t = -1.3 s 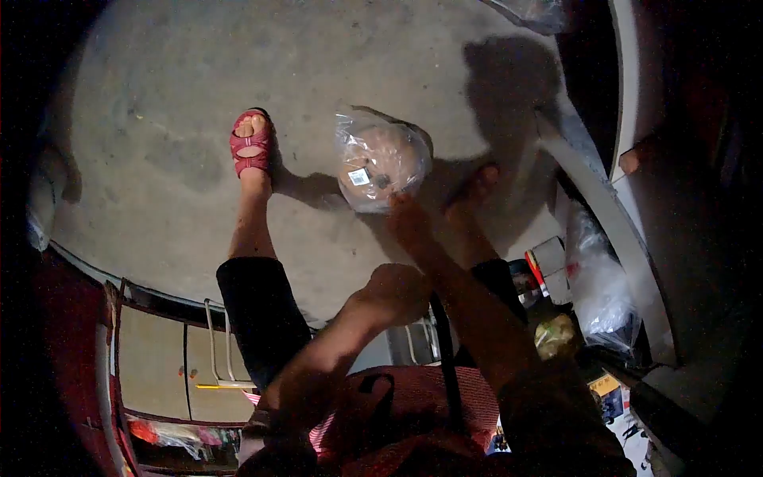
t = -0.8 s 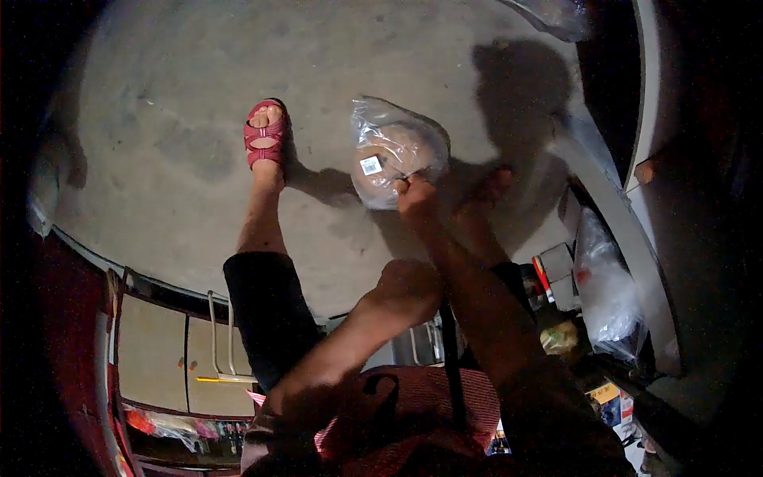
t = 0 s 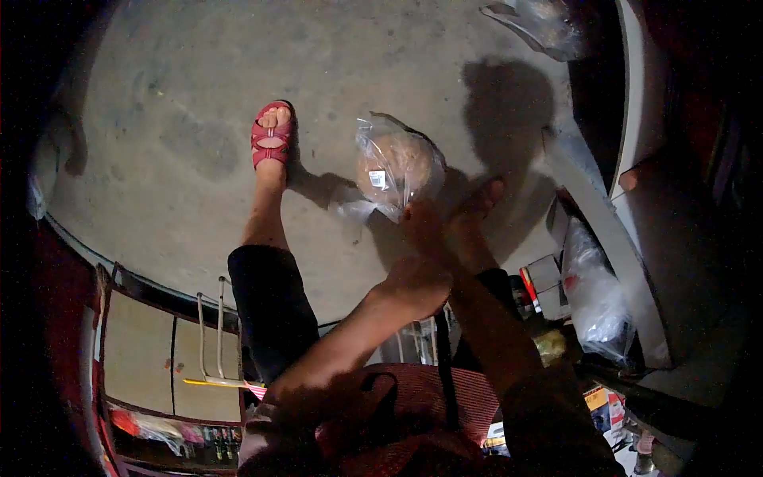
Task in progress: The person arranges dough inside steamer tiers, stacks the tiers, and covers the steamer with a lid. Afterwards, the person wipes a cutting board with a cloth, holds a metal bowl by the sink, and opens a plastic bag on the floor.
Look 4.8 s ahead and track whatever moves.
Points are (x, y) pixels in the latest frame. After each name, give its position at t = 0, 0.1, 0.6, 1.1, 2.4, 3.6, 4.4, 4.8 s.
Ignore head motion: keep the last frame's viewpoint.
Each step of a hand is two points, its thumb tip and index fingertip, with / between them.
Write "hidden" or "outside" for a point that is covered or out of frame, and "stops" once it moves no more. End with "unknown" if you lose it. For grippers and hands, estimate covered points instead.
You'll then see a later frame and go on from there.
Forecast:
round brown lid in a clear plastic bag: (397, 167) (395, 168) (419, 158) (563, 92) (579, 101) (565, 76) (568, 76) (569, 94)
left hand: (434, 288)/(436, 282) (436, 287)/(438, 280) (442, 284)/(443, 276) (443, 281)/(445, 273) (454, 260)/(448, 256) (456, 254)/(464, 234) (451, 270)/(461, 244) (461, 251)/(476, 226)
right hand: (404, 223)/(413, 220) (406, 226)/(413, 223) (452, 201)/(449, 195) (578, 138)/(577, 139) (531, 293)/(543, 272) (562, 111)/(569, 91) (557, 125)/(556, 111) (507, 278)/(511, 273)

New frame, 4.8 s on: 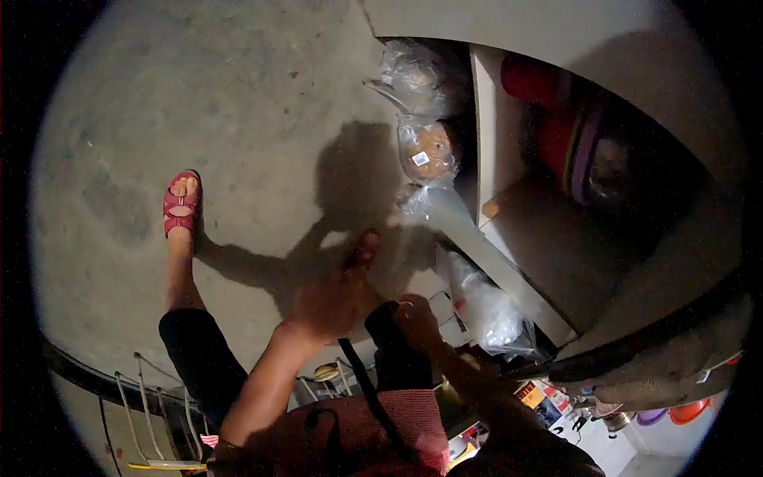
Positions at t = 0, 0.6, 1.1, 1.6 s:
round brown lid in a clear plastic bag: (428, 149) (428, 149) (426, 149) (380, 171)
left hand: (353, 289)/(361, 268) (357, 298)/(364, 276) (361, 306)/(349, 298) (362, 285)/(361, 261)
right hand: (396, 307)/(399, 302) (419, 285)/(418, 283) (430, 174)/(440, 166) (384, 207)/(385, 207)

